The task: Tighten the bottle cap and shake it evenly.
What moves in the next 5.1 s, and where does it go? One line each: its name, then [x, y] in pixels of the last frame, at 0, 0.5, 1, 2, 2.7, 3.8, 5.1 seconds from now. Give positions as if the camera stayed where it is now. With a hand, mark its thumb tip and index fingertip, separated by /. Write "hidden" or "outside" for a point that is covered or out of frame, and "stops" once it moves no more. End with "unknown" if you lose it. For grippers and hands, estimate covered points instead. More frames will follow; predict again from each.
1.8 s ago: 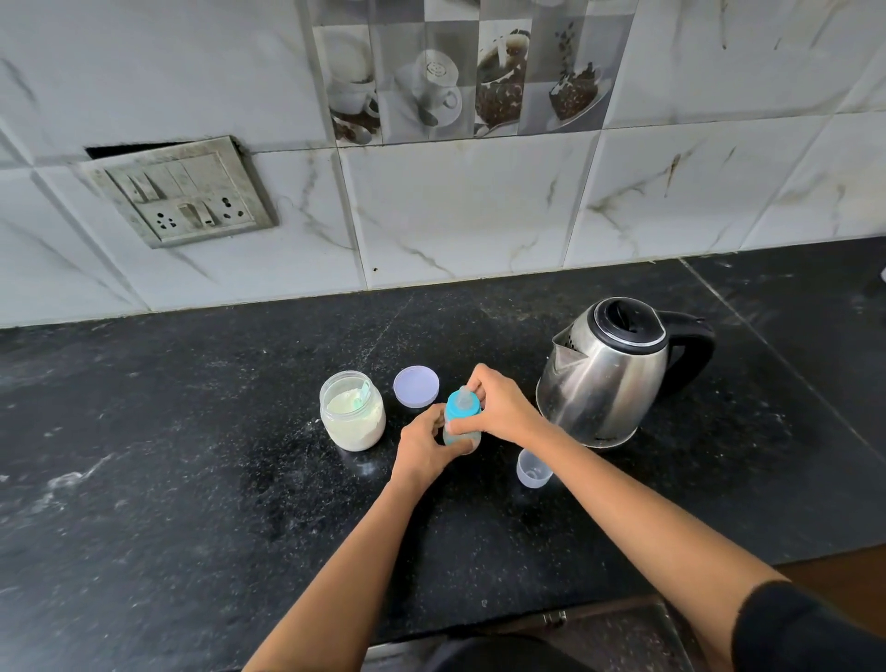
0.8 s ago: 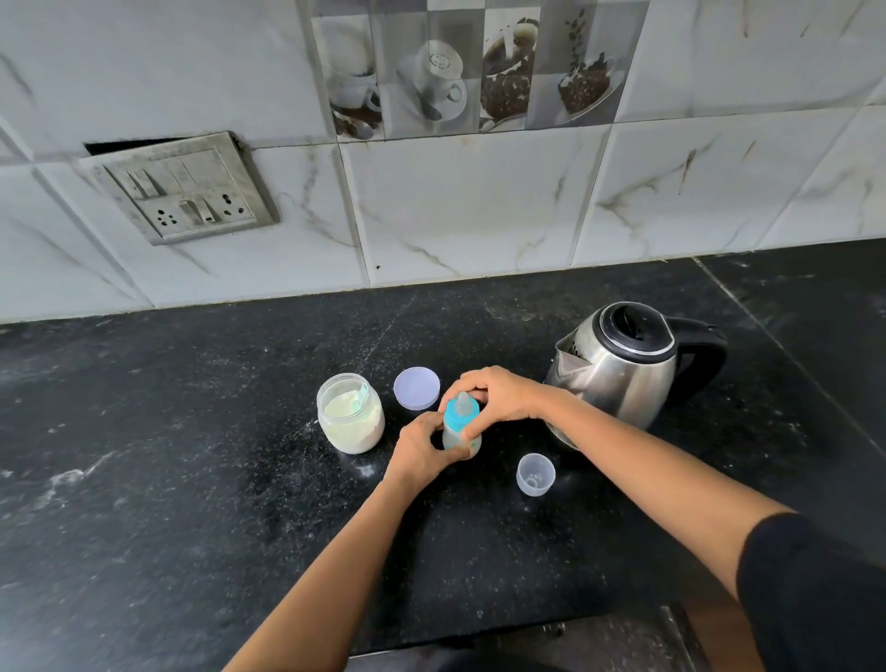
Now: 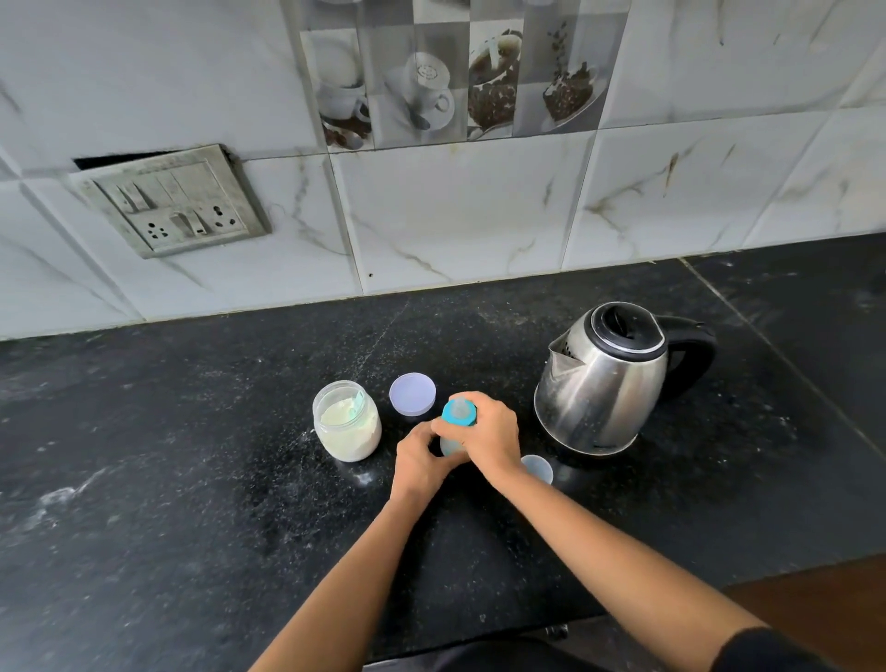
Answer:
dotted baby bottle: [453, 445] [459, 443] [459, 443] [454, 443] [466, 422] [482, 407] [482, 436]
blue screw ring with nipple: [460, 412] [459, 415] [457, 422] [458, 420] [475, 375] [470, 353] [472, 372]
clear plastic bottle cover: [537, 470] [524, 465] [455, 396] [455, 403] [481, 358] [469, 333] [472, 349]
left hand: [473, 452]/[457, 430] [470, 455]/[452, 421] [470, 454]/[455, 422] [473, 451]/[458, 423] [426, 482]/[410, 452] [434, 476]/[417, 445] [434, 476]/[416, 444]
right hand: [432, 423]/[450, 400] [519, 486]/[522, 472] [457, 407]/[440, 374] [452, 429]/[456, 390] [470, 377]/[471, 361] [479, 349]/[449, 352] [487, 364]/[456, 365]

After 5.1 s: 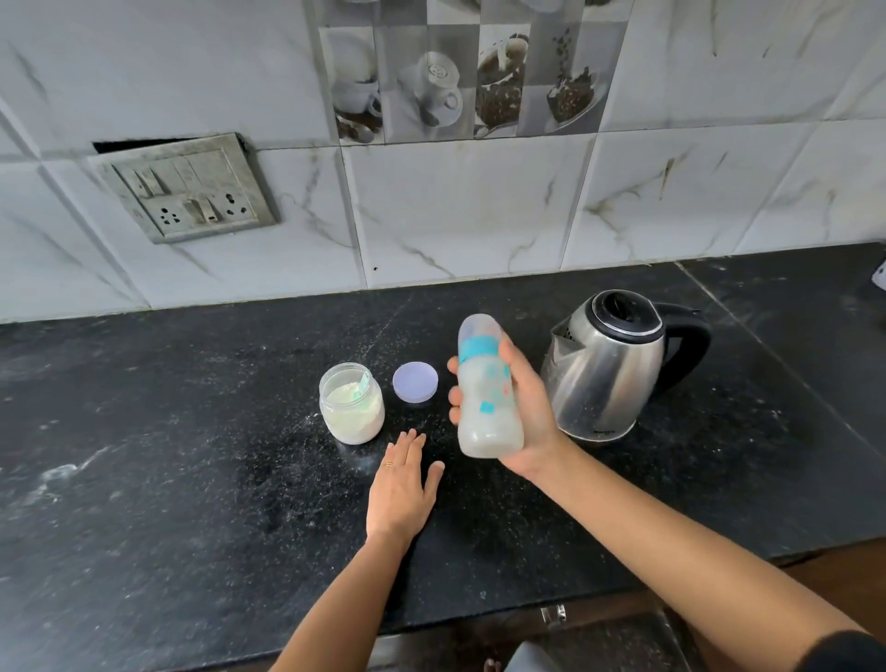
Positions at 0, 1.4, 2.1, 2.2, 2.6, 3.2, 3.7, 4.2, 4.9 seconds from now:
dotted baby bottle: [487, 409] [511, 374] [498, 379] [491, 408] [502, 382] [495, 397] [486, 418] [497, 378] [500, 372]
blue screw ring with nipple: [479, 348] [514, 320] [495, 323] [480, 347] [503, 324] [488, 340] [477, 359] [503, 326] [510, 320]
clear plastic bottle cover: [479, 327] [518, 304] [495, 308] [479, 323] [504, 306] [487, 318] [475, 336] [506, 309] [514, 303]
right hand: [494, 339]/[463, 342] [525, 314]/[495, 320] [500, 325]/[469, 327] [487, 334]/[462, 318] [505, 315]/[478, 320] [509, 307]/[463, 341] [494, 328]/[452, 365] [520, 304]/[481, 329] [525, 300]/[485, 324]

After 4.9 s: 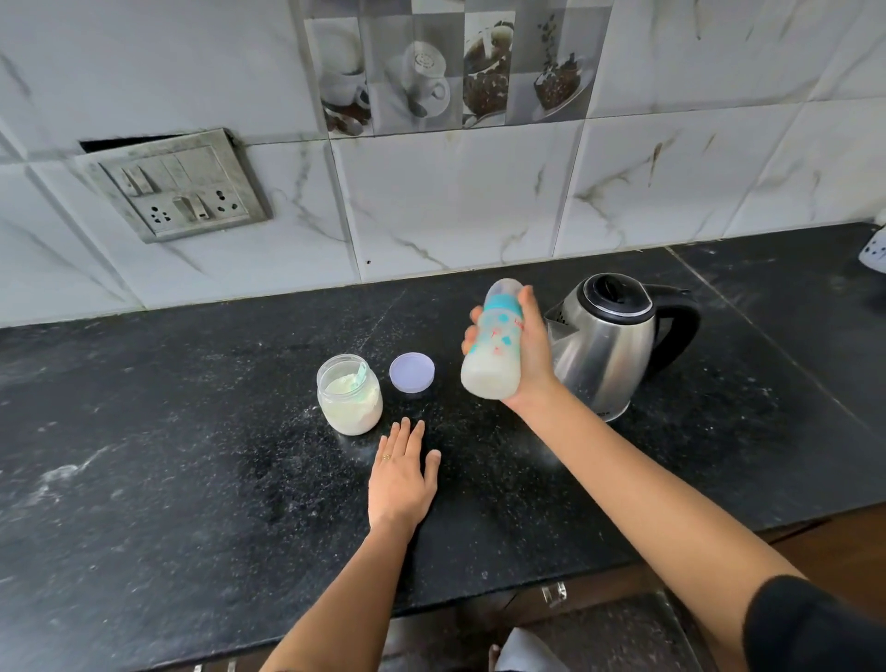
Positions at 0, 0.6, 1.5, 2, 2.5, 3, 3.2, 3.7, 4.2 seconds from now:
dotted baby bottle: [494, 356] [492, 379] [467, 422] [475, 361] [468, 422] [478, 372] [466, 412] [470, 395] [479, 368]
blue screw ring with nipple: [503, 305] [494, 324] [459, 364] [482, 310] [458, 366] [487, 325] [458, 355] [468, 337] [485, 315]
clear plastic bottle cover: [505, 288] [495, 302] [457, 340] [484, 294] [456, 341] [489, 311] [455, 331] [469, 315] [487, 297]
right hand: [516, 285]/[477, 310] [509, 300]/[469, 323] [476, 332]/[437, 370] [498, 291]/[457, 315] [471, 337]/[434, 369] [498, 305]/[462, 331] [470, 327]/[433, 364] [487, 312]/[446, 342] [497, 296]/[472, 289]

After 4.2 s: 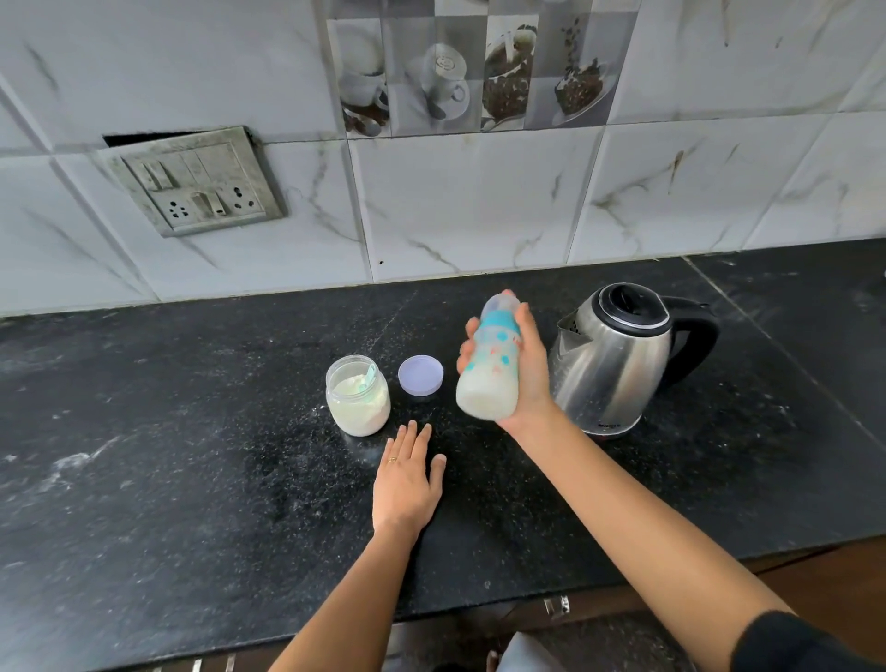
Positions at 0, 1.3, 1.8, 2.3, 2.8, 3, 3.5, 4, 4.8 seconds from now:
dotted baby bottle: [490, 376] [497, 350] [483, 390] [496, 356] [468, 367] [457, 398] [470, 366] [459, 432] [488, 378]
blue screw ring with nipple: [498, 321] [506, 297] [477, 330] [505, 301] [469, 308] [449, 339] [480, 317] [449, 375] [495, 328]
clear plastic bottle cover: [501, 303] [508, 282] [476, 305] [510, 283] [470, 286] [447, 314] [484, 298] [447, 350] [499, 311]
right hand: [511, 303]/[486, 295] [510, 279]/[478, 298] [485, 300]/[458, 298] [517, 282]/[479, 302] [477, 282]/[439, 301] [461, 307]/[433, 314] [485, 297]/[452, 310] [456, 344]/[436, 353] [499, 308]/[472, 324]

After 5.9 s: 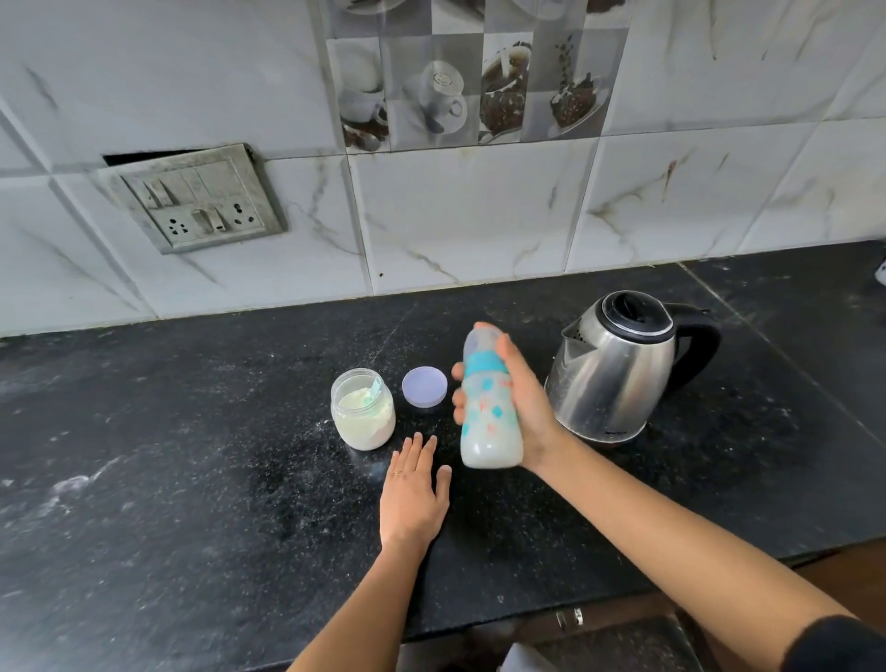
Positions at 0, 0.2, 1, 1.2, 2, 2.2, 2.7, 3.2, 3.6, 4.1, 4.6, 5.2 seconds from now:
dotted baby bottle: [489, 420] [487, 417] [496, 384] [484, 424] [496, 397] [490, 399] [488, 419] [485, 397] [488, 419] [496, 386] [493, 379] [501, 384]
blue screw ring with nipple: [485, 363] [482, 359] [506, 332] [476, 363] [497, 339] [496, 345] [480, 359] [486, 338] [478, 358] [494, 326] [495, 323] [506, 330]
clear plastic bottle cover: [483, 339] [481, 335] [508, 315] [474, 338] [499, 318] [497, 325] [478, 334] [486, 317] [475, 331] [494, 305] [497, 307] [508, 310]
right hand: [491, 336]/[457, 356] [500, 329]/[465, 338] [515, 314]/[477, 333] [492, 329]/[454, 347] [512, 317]/[472, 333] [505, 322]/[470, 335] [493, 328]/[464, 328] [498, 312]/[458, 335] [491, 324]/[449, 343] [508, 302]/[468, 324] [507, 303]/[467, 326] [518, 306]/[478, 326]

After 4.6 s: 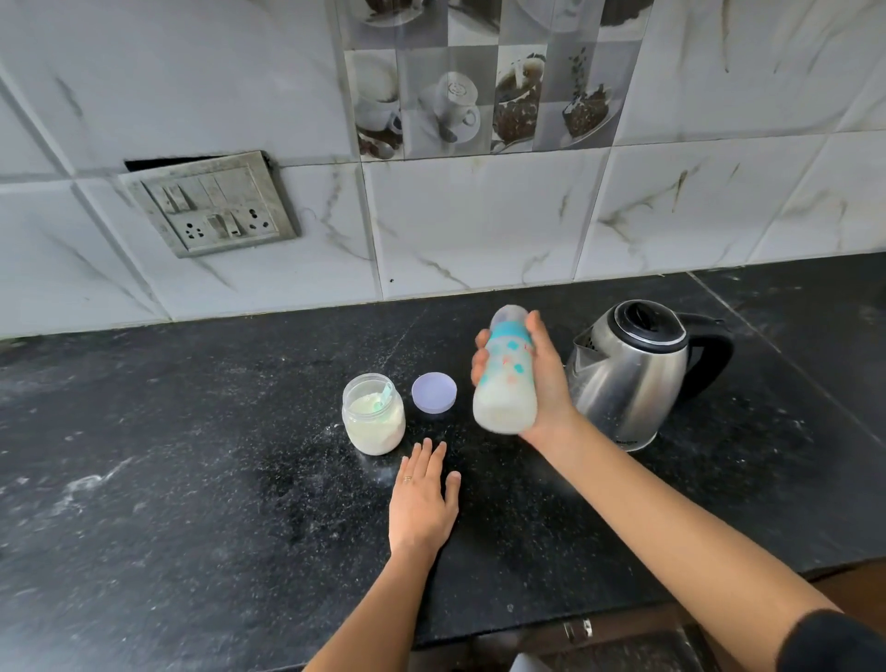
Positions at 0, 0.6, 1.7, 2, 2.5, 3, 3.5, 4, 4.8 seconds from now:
dotted baby bottle: [507, 387] [514, 392] [502, 439] [490, 432] [496, 378] [483, 423] [500, 392] [508, 389] [501, 413]
blue screw ring with nipple: [509, 331] [520, 338] [489, 378] [480, 369] [502, 323] [478, 362] [508, 336] [514, 335] [494, 351]
clear plastic bottle cover: [511, 314] [522, 318] [485, 352] [478, 344] [503, 307] [476, 338] [510, 319] [516, 317] [492, 327]
right hand: [522, 311]/[481, 333] [532, 314]/[492, 333] [508, 340]/[470, 349] [504, 334]/[464, 355] [513, 305]/[473, 327] [501, 328]/[459, 347] [525, 314]/[485, 334] [528, 313]/[488, 330] [515, 319]/[474, 333]

